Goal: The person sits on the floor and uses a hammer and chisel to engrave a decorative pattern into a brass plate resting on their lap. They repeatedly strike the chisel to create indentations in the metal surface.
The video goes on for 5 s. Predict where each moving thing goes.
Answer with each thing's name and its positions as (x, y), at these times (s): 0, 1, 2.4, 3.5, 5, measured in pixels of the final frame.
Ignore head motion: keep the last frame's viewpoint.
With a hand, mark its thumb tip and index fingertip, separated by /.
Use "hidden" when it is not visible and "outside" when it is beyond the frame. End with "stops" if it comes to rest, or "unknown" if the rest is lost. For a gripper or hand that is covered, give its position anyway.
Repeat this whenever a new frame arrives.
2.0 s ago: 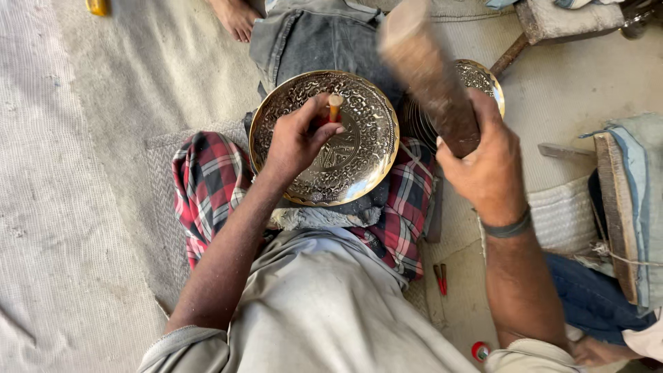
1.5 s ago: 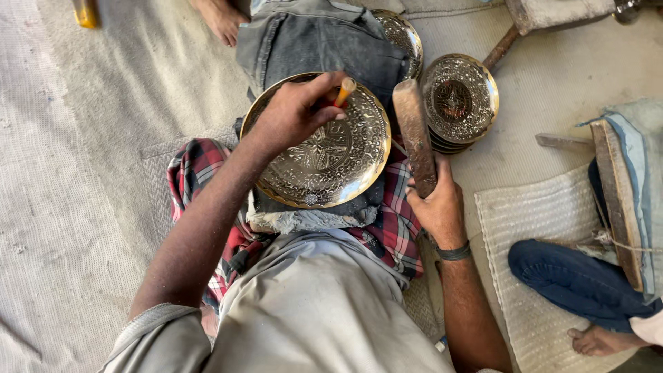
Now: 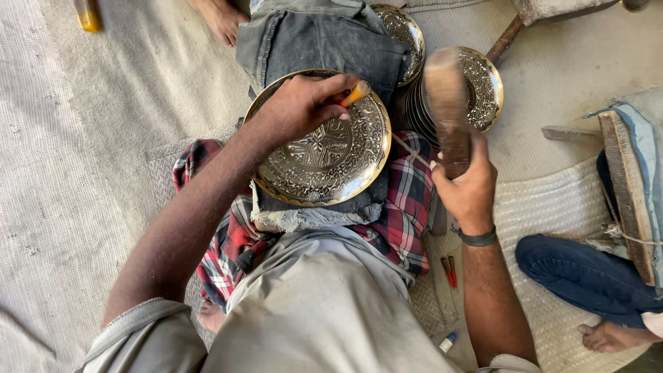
wooden mallet stick: (451, 122) (495, 116) (441, 123) (439, 133) (423, 132)
orange-handled chisel: (351, 97) (355, 100) (348, 104) (320, 85) (348, 104)
left hand: (350, 119)/(357, 82) (350, 123)/(362, 86) (345, 125)/(355, 100) (328, 102)/(319, 67) (344, 120)/(360, 91)
right hand: (437, 165)/(463, 128) (440, 152)/(467, 132) (433, 163)/(453, 128) (427, 171)/(452, 133) (420, 171)/(445, 135)

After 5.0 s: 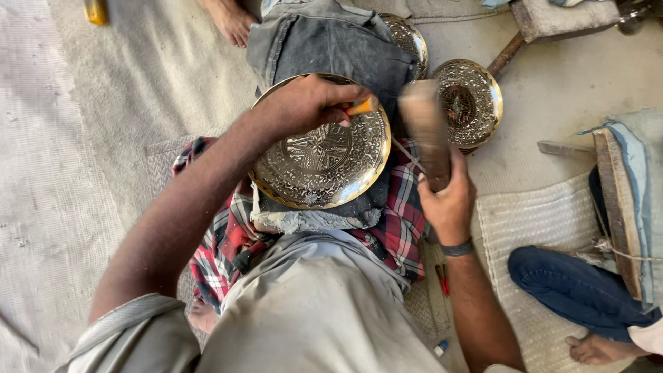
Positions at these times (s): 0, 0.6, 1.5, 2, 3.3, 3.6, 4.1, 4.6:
wooden mallet stick: (429, 140) (412, 119) (316, 19) (436, 86) (413, 83) (431, 88) (355, 52) (386, 40)
orange-handled chisel: (359, 107) (331, 84) (292, 35) (270, 86) (310, 114) (309, 101) stops
frayed holding rope: (407, 154) (407, 154) (306, 58) (325, 88) stops
left hand: (355, 122)/(372, 95) (332, 104)/(331, 69) (294, 31)/outside (275, 100)/(267, 79) (328, 110)/(306, 98) (330, 111)/(307, 93) stops
right hand: (423, 177)/(451, 144) (417, 168)/(438, 128) (328, 71)/(312, 4) (403, 131)/(433, 95) (399, 79)/(372, 29) (430, 96)/(404, 52) (421, 93)/(409, 36) (423, 101)/(410, 31)

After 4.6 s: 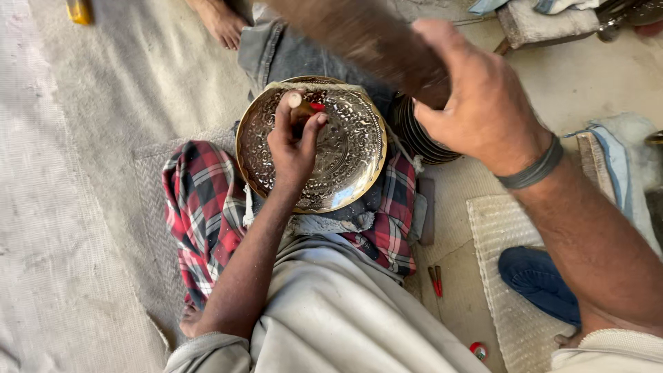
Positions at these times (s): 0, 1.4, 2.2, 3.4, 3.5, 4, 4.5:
wooden mallet stick: (378, 47) (470, 110) (439, 108) (408, 88) (439, 129) (407, 94) (408, 125)
orange-handled chisel: (302, 108) (309, 121) (314, 118) (325, 114) (327, 123) (327, 115) (314, 116)
left hand: (319, 118)/(299, 96) (328, 123)/(314, 102) (330, 124)/(318, 101) (334, 131)/(323, 99) (337, 132)/(329, 107) (336, 133)/(325, 98) (324, 125)/(316, 101)
right hand: (412, 104)/(401, 39) (445, 102)/(426, 60) (442, 122)/(432, 73) (440, 138)/(438, 91) (439, 138)/(433, 90) (441, 140)/(438, 92) (434, 165)/(448, 119)

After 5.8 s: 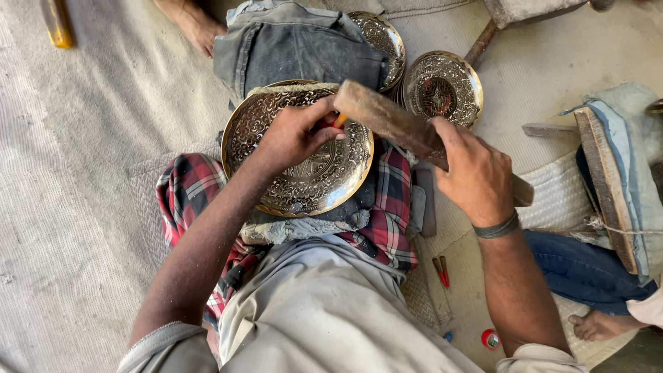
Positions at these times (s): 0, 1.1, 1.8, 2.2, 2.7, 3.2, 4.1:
wooden mallet stick: (430, 142) (416, 116) (426, 123) (424, 127) (436, 131) (405, 146) (437, 135)
left hand: (343, 136)/(346, 101) (343, 132)/(350, 97) (345, 136)/(355, 102) (344, 136)/(353, 102) (344, 136)/(357, 104) stops
right hand: (436, 163)/(438, 121) (435, 162)/(447, 121) (431, 164)/(446, 138) (426, 170)/(441, 139) (423, 179)/(440, 143) (425, 189)/(439, 150) (414, 181)/(431, 154)

